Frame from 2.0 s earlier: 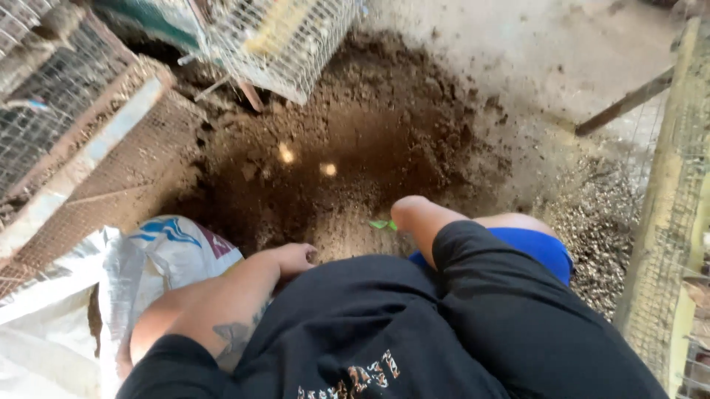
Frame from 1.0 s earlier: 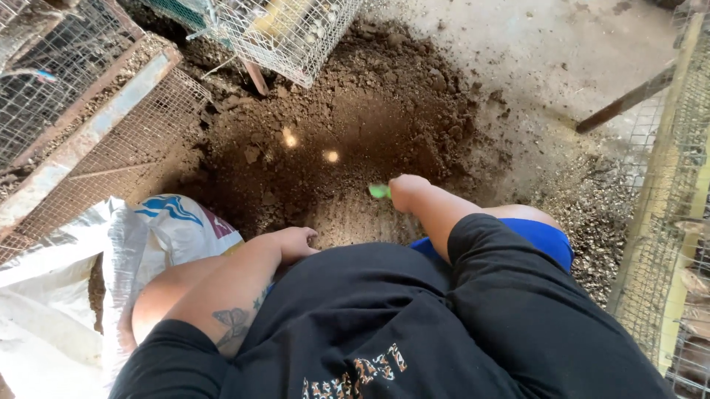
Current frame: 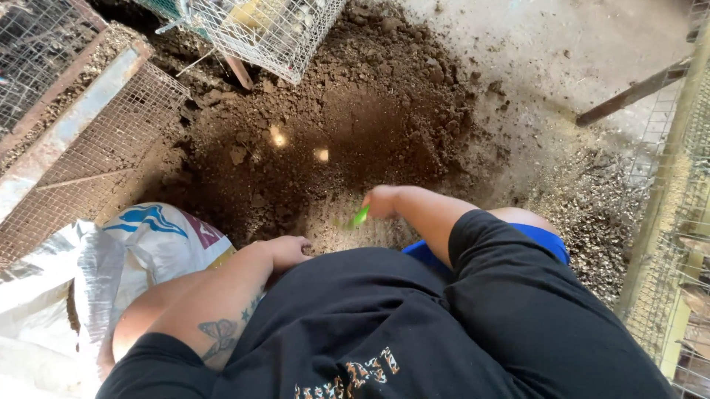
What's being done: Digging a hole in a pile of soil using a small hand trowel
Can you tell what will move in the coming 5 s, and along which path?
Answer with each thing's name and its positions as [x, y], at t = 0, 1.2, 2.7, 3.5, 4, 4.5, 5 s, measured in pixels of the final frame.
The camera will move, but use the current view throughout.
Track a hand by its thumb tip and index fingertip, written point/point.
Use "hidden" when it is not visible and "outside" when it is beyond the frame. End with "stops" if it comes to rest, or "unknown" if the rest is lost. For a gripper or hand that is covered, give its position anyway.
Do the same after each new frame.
small green hand trowel: [357, 219] [378, 231] [363, 217] [373, 215] [365, 187] [369, 211] [369, 213]
left hand: [319, 263]/[308, 248] [316, 256]/[304, 242] [313, 251]/[303, 235] [317, 248]/[304, 229] [315, 259]/[304, 246] stops
right hand: [366, 222]/[362, 215] [392, 221]/[399, 216] [384, 205]/[381, 204] [383, 207]/[387, 199] [380, 193]/[386, 186] [389, 217]/[383, 207] [389, 220]/[379, 209]

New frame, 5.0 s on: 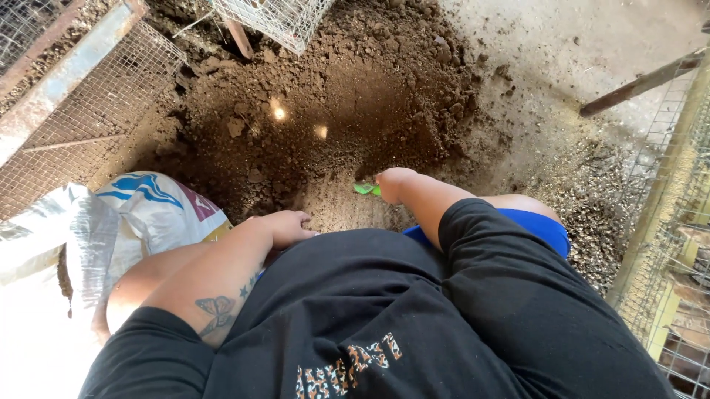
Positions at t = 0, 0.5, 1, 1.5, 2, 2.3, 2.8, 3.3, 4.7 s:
small green hand trowel: [371, 190] [371, 188] [371, 188] [374, 187] [408, 121] [391, 113] [408, 118] [356, 189] [410, 129]
right hand: [391, 197]/[381, 186] [398, 194]/[385, 187] [393, 194]/[384, 187] [395, 194]/[392, 191] [429, 141]/[431, 140] [409, 137]/[423, 135] [414, 138]/[427, 132] [384, 185]/[381, 174] [413, 141]/[416, 137]

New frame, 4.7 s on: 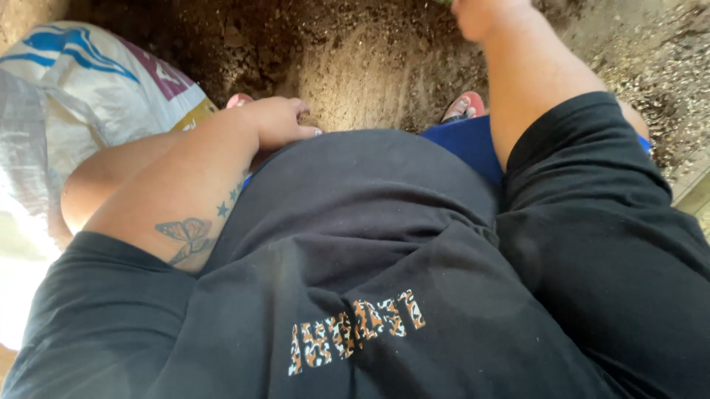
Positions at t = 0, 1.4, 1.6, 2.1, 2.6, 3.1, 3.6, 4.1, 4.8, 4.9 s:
small green hand trowel: [446, 2] [401, 83] [402, 79] [392, 95] [389, 97] [402, 88] [407, 100] [399, 100] [411, 78] [409, 78]
left hand: [319, 134]/[304, 113] [321, 148]/[307, 131] [322, 148]/[309, 128] [325, 147]/[313, 130] [325, 150]/[310, 136] [325, 146]/[312, 124] stops
right hand: [448, 22]/[452, 17] [433, 73]/[434, 69] [435, 74]/[437, 72] [416, 98]/[420, 88] [403, 95]/[407, 92] [410, 76]/[413, 72] [419, 90]/[421, 82] [412, 88]/[417, 83] [437, 77]/[427, 71] [425, 72]/[421, 62]

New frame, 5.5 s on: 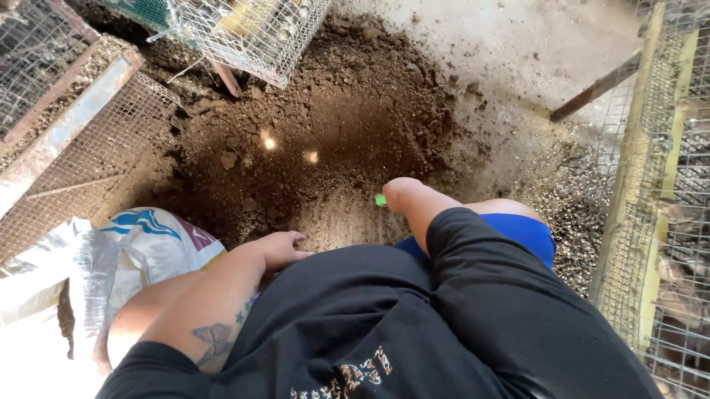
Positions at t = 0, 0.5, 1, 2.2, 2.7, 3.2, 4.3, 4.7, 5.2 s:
small green hand trowel: [380, 199] [378, 236] [361, 148] [360, 208] [368, 213] [393, 182] [370, 206] [369, 204] [367, 228]
left hand: [313, 256]/[302, 240] [312, 254]/[301, 237] [309, 253]/[296, 235] [310, 257]/[298, 244] [309, 259]/[297, 246] [305, 261]/[292, 247] [308, 258]/[295, 248] [312, 271]/[298, 259] [311, 267]/[297, 254]
right hand: [392, 200]/[389, 199] [370, 239]/[380, 235] [373, 160]/[380, 152] [375, 204]/[375, 198] [389, 218]/[390, 212] [407, 178]/[411, 182] [387, 201]/[386, 197] [381, 203]/[384, 193] [393, 223]/[388, 218]

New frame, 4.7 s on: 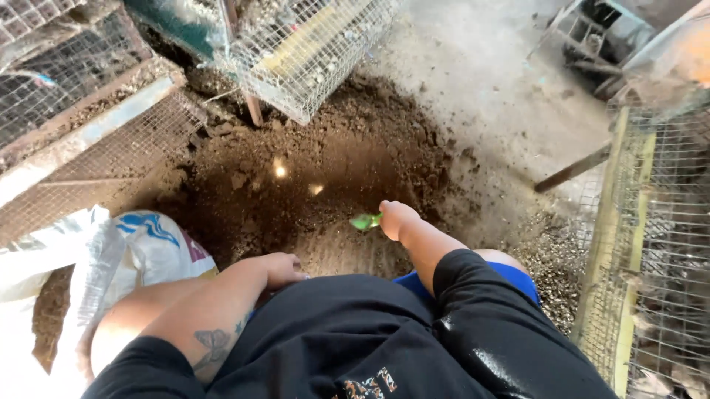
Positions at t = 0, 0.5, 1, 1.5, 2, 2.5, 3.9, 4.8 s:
small green hand trowel: [367, 222] [365, 244] [362, 240] [362, 236] [364, 235] [356, 190] [370, 223] [393, 202]
left hand: [311, 279]/[297, 268] [312, 275]/[297, 263] [308, 283]/[298, 261] [306, 280]/[297, 259] [307, 280]/[298, 258] [303, 277]/[296, 257] [309, 269]/[300, 249] [307, 268]/[300, 249]
right hand: [379, 221]/[382, 213] [390, 240]/[385, 235] [380, 236]/[385, 228] [370, 229]/[371, 222] [379, 231]/[380, 228] [365, 202]/[372, 194] [376, 225]/[382, 222] [405, 197]/[408, 196]

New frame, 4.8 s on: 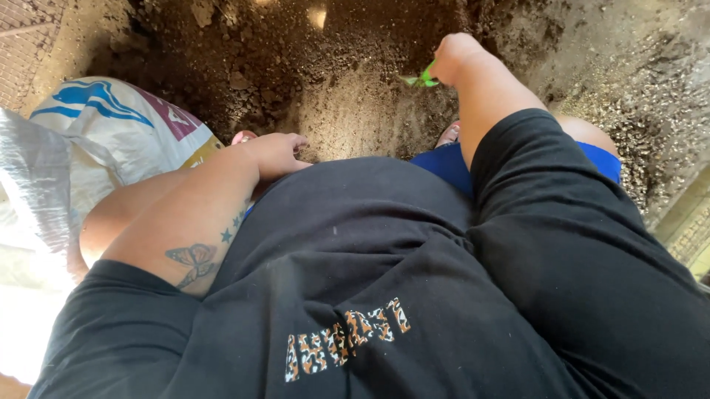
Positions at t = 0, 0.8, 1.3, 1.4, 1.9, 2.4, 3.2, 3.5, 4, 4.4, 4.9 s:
small green hand trowel: [423, 79] [431, 21] [420, 94] [419, 98] [418, 101] [407, 108] [408, 113] [400, 123] [396, 125] stops
left hand: [313, 170]/[304, 144] [317, 175]/[303, 150] [314, 177]/[300, 161] [315, 180]/[300, 161] [313, 185]/[303, 160] [313, 190]/[303, 162] [319, 185]/[310, 155] [320, 183]/[310, 153] [318, 183]/[309, 154] [315, 184]/[307, 156] [315, 188]/[306, 160]
right hand: [439, 72]/[444, 71] [451, 43]/[457, 42] [438, 85]/[441, 85] [434, 91]/[437, 91] [417, 92]/[422, 95] [420, 107]/[420, 108] [423, 112]/[426, 115] [415, 121]/[420, 120] [411, 127]/[415, 121] [407, 117]/[405, 107] [400, 115]/[399, 105]

